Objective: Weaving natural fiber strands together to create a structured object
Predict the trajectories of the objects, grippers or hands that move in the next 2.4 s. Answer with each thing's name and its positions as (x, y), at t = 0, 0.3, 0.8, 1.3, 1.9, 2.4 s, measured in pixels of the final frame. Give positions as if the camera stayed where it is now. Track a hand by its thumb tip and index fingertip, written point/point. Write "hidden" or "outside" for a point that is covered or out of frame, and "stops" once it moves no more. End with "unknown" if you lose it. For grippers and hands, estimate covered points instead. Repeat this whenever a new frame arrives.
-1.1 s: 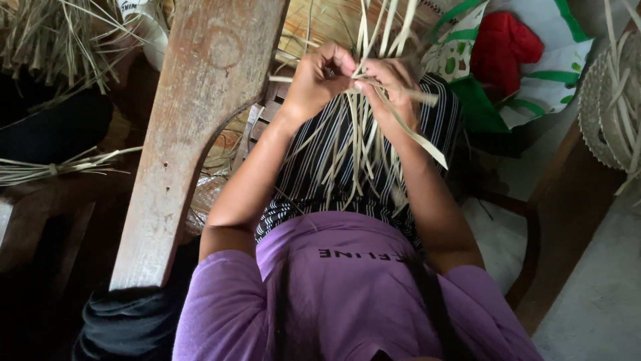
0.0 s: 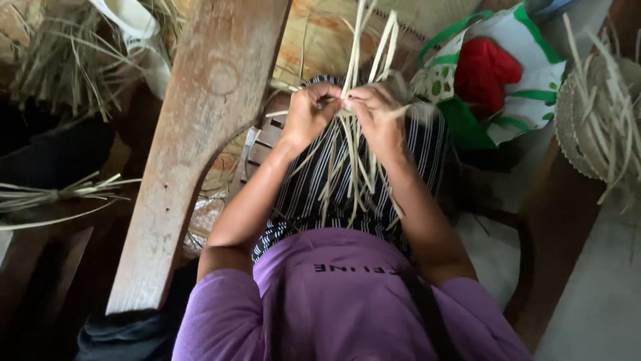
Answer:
left hand: (345, 104)/(346, 99) (348, 105)/(350, 100) (347, 97)/(349, 98) (357, 106)/(357, 101) (357, 102)/(356, 98) (354, 94)/(350, 105)
right hand: (348, 98)/(349, 91) (348, 102)/(349, 98) (350, 110)/(348, 107) (358, 98)/(361, 95) (356, 97)/(359, 90) (354, 106)/(359, 103)

